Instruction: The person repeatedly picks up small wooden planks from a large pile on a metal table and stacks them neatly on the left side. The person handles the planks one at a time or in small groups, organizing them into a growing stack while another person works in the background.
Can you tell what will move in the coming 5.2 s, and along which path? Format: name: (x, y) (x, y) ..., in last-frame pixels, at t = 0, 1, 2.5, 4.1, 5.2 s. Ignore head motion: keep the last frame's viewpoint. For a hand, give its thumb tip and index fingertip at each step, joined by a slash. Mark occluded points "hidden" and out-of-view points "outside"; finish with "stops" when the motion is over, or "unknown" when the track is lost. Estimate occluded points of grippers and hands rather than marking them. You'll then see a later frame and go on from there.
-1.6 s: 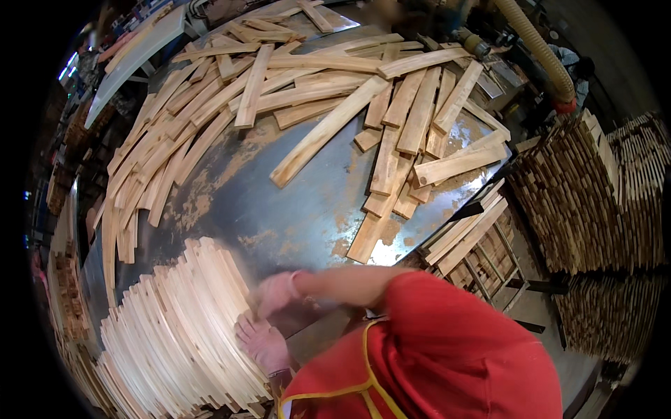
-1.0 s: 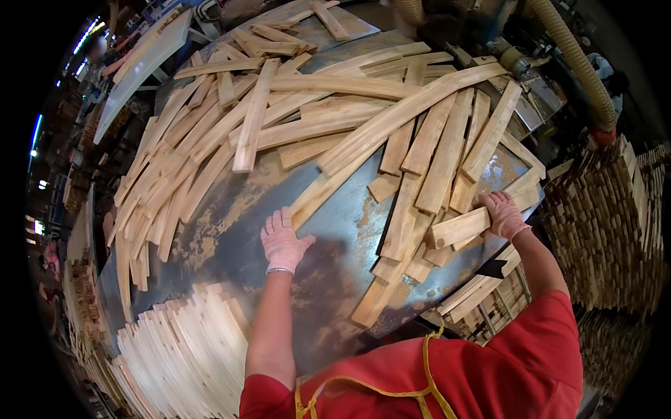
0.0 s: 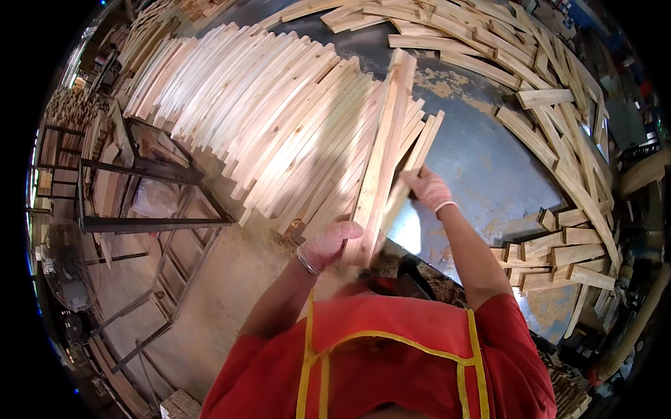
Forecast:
bundle of wooden planks: hidden hidden hidden (420, 190) (391, 181)
left hand: (359, 226)/(379, 223) (270, 163)/(284, 168) (445, 197)/(436, 163) (398, 173)/(372, 173) (338, 179)/(343, 166)
right hand: (408, 172)/(417, 173) (499, 169)/(499, 165) (563, 183)/(576, 165) (462, 190)/(470, 180) (426, 232)/(432, 213)

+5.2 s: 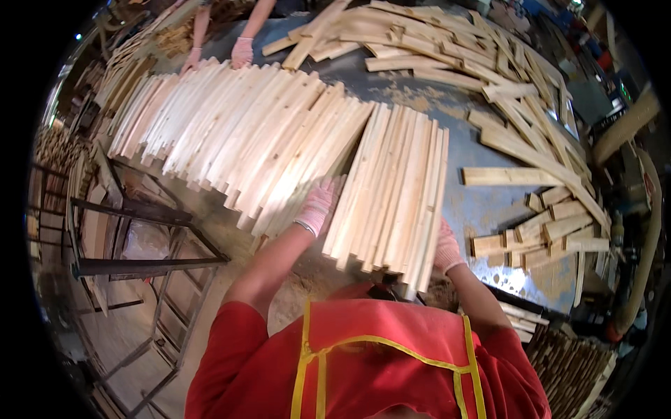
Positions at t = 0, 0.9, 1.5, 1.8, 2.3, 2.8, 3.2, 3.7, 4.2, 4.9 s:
bundle of wooden planks: (388, 194) (393, 171) (276, 132) (272, 143) (269, 137) (270, 132) (218, 118) (206, 98) stops
pale wooden plank: hidden hidden hidden hidden hidden hidden hidden (441, 89) (441, 89) (351, 94)
pale wooden plank: hidden hidden hidden hidden hidden hidden hidden (423, 119) (423, 119) (341, 106)
knotted wooden plank: hidden hidden hidden hidden hidden hidden hidden (457, 117) (468, 158) (351, 149)
left hand: (341, 198)/(343, 186) (358, 217)/(337, 201) (261, 161)/(257, 146) (246, 164)/(244, 149) (314, 192)/(311, 164) (321, 176)/(319, 172) (256, 161)/(259, 152) (200, 150)/(197, 131) (319, 142)/(323, 111) (296, 139)/(309, 137)
right hand: (426, 237)/(428, 218) (416, 218)/(416, 208) (326, 173)/(329, 169) (330, 176)/(337, 168) (346, 186)/(346, 169) (348, 178)/(346, 176) (280, 148)/(281, 151) (234, 113)/(242, 108) (450, 159)/(465, 167) (326, 159)/(339, 144)

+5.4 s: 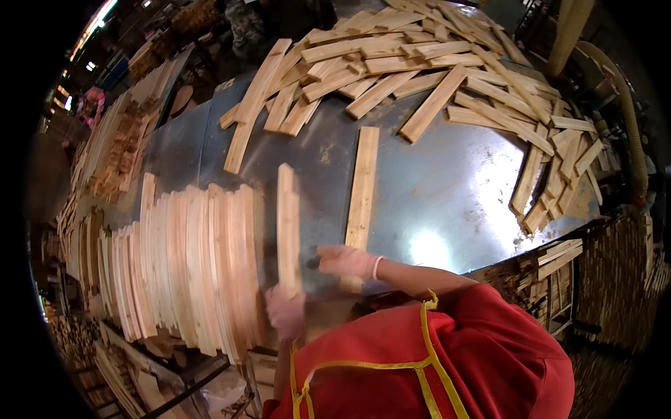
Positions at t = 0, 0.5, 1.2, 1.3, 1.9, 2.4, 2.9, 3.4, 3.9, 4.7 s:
pale wooden plank: (288, 236) (252, 261) hidden hidden hidden hidden hidden hidden hidden hidden
knotted wooden plank: (361, 204) (361, 204) (345, 197) (325, 203) (240, 253) hidden hidden hidden hidden hidden
pale wooden plank: (433, 103) (432, 99) (375, 185) (351, 207) (257, 250) hidden hidden hidden hidden hidden
pale wooden plank: hidden hidden (510, 110) (510, 110) (510, 110) (501, 108) (484, 157) (360, 198) (274, 249) (290, 246)
knotted wooden plank: (503, 120) (503, 120) (503, 120) (503, 120) (503, 120) (503, 120) (503, 120) (503, 120) (503, 120) (420, 176)
pale wooden plank: hidden hidden hidden hidden hidden hidden (479, 168) (479, 168) (494, 163) (456, 205)
pale wooden plank: hidden hidden hidden hidden hidden hidden (526, 138) (526, 138) (526, 138) (506, 167)
left hand: (299, 291)/(288, 288) (353, 262)/(324, 237) (359, 228)/(362, 227) (341, 240)/(343, 238) (269, 289)/(243, 273) (359, 256)/(346, 236) (373, 237)/(360, 212) (351, 230)/(335, 214) (288, 265)/(263, 244) (409, 217)/(412, 204)
right hand: (322, 266)/(320, 252) (421, 118)/(427, 123) (373, 229)/(370, 229) (353, 252)/(352, 253) (457, 158)/(456, 154) (502, 119)/(500, 108) (460, 179)/(459, 168) (389, 195)/(387, 181) (497, 161)/(488, 147) (504, 178)/(491, 164)

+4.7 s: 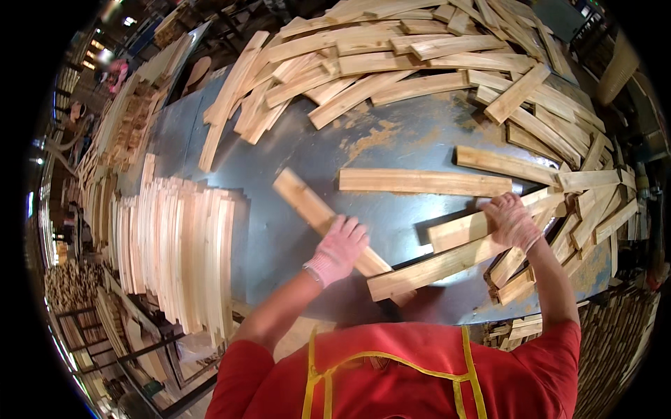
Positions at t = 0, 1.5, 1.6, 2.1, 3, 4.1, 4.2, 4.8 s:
knotted wooden plank: (335, 230) (230, 268) hidden hidden hidden hidden hidden hidden
pale wooden plank: (446, 264) (446, 264) (446, 264) (446, 264) (409, 228) hidden hidden hidden
pale wooden plank: (493, 220) (330, 213) (308, 229) (227, 259) hidden hidden hidden hidden
pale wooden plank: (425, 182) (425, 182) (387, 193) (268, 233) hidden hidden hidden hidden
pale wooden plank: (508, 167) (432, 177) (405, 183) (282, 224) hidden hidden hidden hidden
pale wooden plank: hidden (554, 183) (554, 183) (554, 183) (506, 184) (269, 246) (243, 257) hidden
pale wooden plank: hidden hidden hidden hidden (554, 162) (554, 162) (554, 162) (545, 173)
pale wooden plank: hidden hidden hidden hidden hidden (541, 170) (541, 170) (544, 186)
left hand: (354, 252)/(362, 237) (319, 263)/(296, 237) (305, 263)/(290, 244) (292, 264)/(264, 240) (364, 276)/(355, 245) (260, 279)/(253, 266) (254, 280)/(242, 262) (364, 269)/(354, 229)
right hand: (491, 229)/(481, 206) (434, 193)/(427, 156) (417, 206)/(412, 160) (292, 272)/(295, 252) (473, 198)/(476, 167) (311, 255)/(311, 244) (365, 225)/(369, 212) (489, 194)/(486, 170)

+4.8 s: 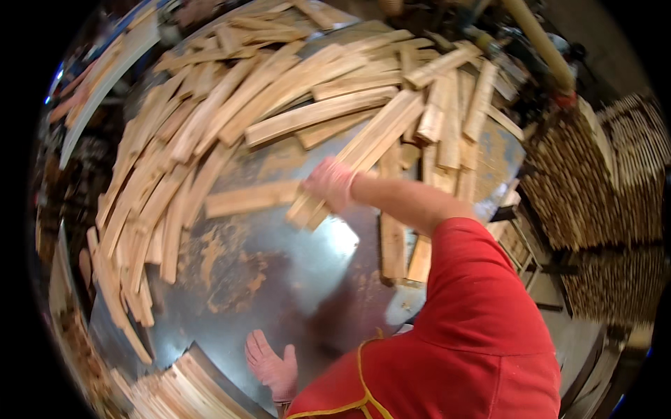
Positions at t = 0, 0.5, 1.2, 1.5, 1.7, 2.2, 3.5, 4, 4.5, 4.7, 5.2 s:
pale wooden plank: (351, 157) (328, 248) (226, 403) hidden hidden hidden hidden hidden hidden hidden hidden
pale wooden plank: (367, 162) (386, 213) (248, 358) (233, 386) (227, 400) (237, 406) hidden hidden hidden hidden hidden
pale wooden plank: (320, 113) (320, 113) (320, 113) (238, 233) (253, 230) (241, 234) hidden hidden hidden hidden hidden
pale wooden plank: hidden hidden (277, 312) (277, 312) (323, 224) (198, 289) hidden hidden hidden hidden hidden
pale wooden plank: hidden hidden hidden hidden hidden hidden (243, 341) (243, 330) (265, 335) (280, 327) (243, 376)
pale wooden plank: (480, 101) (480, 101) (480, 101) (480, 101) (480, 101) (480, 101) (480, 101) (484, 101) (393, 159) (288, 296) hidden
left hand: (292, 349)/(256, 332) (290, 328)/(277, 314) (289, 377)/(260, 370) (262, 394)/(239, 392) (254, 404)/(231, 404) (317, 339)/(290, 324) (283, 376)/(249, 377) (277, 353)/(244, 354) (273, 343)/(268, 335) (284, 335)/(284, 327) (271, 407)/(244, 409)
right hand: (333, 208)/(314, 190) (317, 279)/(313, 250) (278, 382)/(278, 369) (287, 262)/(279, 247) (363, 209)/(332, 190) (275, 244)/(253, 213) (411, 158)/(428, 144) (458, 129)/(459, 135) (382, 239)/(384, 228) (331, 353)/(330, 333) (412, 191)/(418, 180)

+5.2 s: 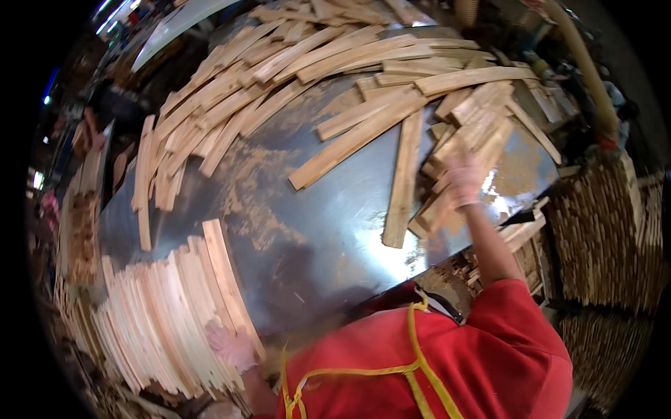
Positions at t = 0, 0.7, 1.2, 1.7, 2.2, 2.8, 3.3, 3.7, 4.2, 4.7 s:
long tan wooden plank: (356, 138) (272, 198) (297, 188) (406, 169) (402, 86) hidden hidden hidden hidden hidden
tan wooden plank: hidden hidden (379, 123) (379, 123) (381, 125) (299, 250) (222, 296) hidden hidden hidden
tan wooden plank: (404, 178) (404, 178) (404, 178) (404, 178) (404, 178) (404, 178) (402, 177) (358, 241) (250, 284) hidden
pale wooden plank: hidden hidden hidden hidden hidden (489, 75) (489, 75) (420, 88) (385, 140) (259, 289)
left hand: (241, 329)/(215, 320) (229, 289)/(207, 277) (231, 297)/(205, 281) (307, 218)/(289, 193) (402, 159)/(368, 143) (314, 294)/(300, 288) (278, 303)/(244, 289) (355, 265)/(338, 235) (260, 314)/(241, 302) (257, 382)/(263, 379)
right hand: (444, 162)/(452, 157) (324, 175)/(303, 157) (360, 214)/(341, 230) (440, 219)/(407, 221) (435, 148)/(435, 128) (440, 169)/(432, 154) (407, 214)/(386, 198) (399, 109)/(386, 86) (378, 148)/(368, 130) (243, 241)/(251, 243)

